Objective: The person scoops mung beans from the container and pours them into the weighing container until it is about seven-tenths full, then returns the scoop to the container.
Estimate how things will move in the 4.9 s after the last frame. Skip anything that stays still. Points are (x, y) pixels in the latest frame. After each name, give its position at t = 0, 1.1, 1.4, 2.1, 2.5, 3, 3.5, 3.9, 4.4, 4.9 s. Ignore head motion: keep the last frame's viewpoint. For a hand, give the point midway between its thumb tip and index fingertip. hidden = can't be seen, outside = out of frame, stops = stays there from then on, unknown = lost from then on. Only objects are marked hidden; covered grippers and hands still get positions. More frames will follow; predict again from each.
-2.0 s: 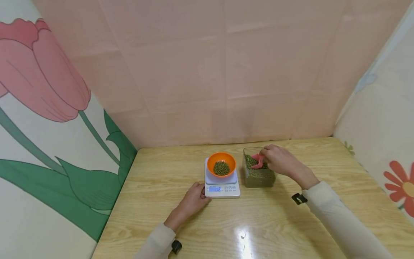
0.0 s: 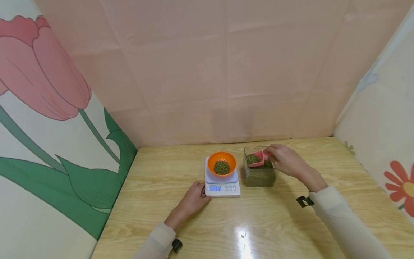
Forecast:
pink plastic scoop: (258, 159) (259, 157) (259, 156) (260, 154) (261, 154) (263, 153) (263, 152) (262, 150) (257, 149) (250, 148)
right hand: (273, 155) (276, 154) (276, 154) (278, 153) (279, 153) (282, 151) (282, 150) (281, 149) (275, 148) (267, 148)

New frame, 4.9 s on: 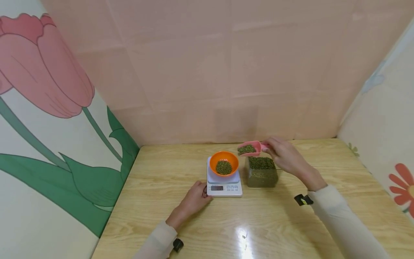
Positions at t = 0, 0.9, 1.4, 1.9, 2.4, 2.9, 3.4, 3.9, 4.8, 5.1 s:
pink plastic scoop: (252, 148) (242, 152) (240, 154) (240, 154) (240, 155) (240, 155) (240, 155) (241, 154) (248, 150) (252, 149)
right hand: (270, 148) (259, 151) (258, 151) (256, 152) (256, 152) (255, 152) (256, 153) (259, 152) (267, 149) (272, 148)

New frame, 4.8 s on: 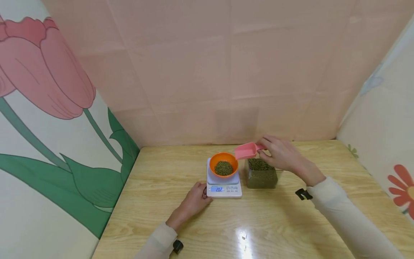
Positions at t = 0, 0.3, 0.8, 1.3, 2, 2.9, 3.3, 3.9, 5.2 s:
pink plastic scoop: (247, 150) (251, 150) (259, 150) (265, 150) (269, 153) (268, 158) (266, 159) (264, 161) (260, 161)
right hand: (266, 150) (271, 149) (278, 149) (284, 150) (286, 152) (283, 156) (281, 158) (278, 158) (272, 160)

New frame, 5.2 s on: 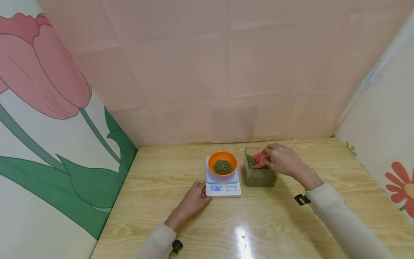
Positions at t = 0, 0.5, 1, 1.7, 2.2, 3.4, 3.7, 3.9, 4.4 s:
pink plastic scoop: (259, 160) (259, 160) (259, 160) (258, 159) (258, 158) (261, 155) (262, 154) stops
right hand: (272, 159) (271, 158) (271, 157) (272, 156) (274, 155) (279, 154) (280, 152) stops

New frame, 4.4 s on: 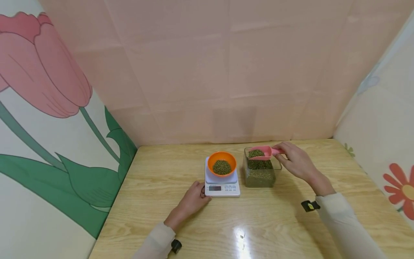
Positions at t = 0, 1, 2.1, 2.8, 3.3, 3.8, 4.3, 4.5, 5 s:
pink plastic scoop: (263, 153) (258, 150) (248, 150) (243, 152) (240, 153) stops
right hand: (280, 152) (275, 148) (266, 149) (259, 151) (256, 152) stops

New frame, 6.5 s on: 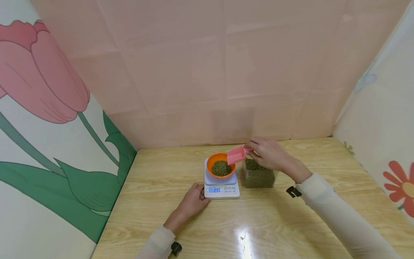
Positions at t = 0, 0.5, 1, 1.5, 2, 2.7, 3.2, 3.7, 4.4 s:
pink plastic scoop: (237, 155) (239, 154) (241, 152) (245, 151) (252, 149) (261, 151) (265, 153) (267, 156) (267, 159)
right hand: (254, 152) (257, 151) (259, 149) (264, 148) (270, 147) (279, 148) (282, 149) (282, 153) (282, 156)

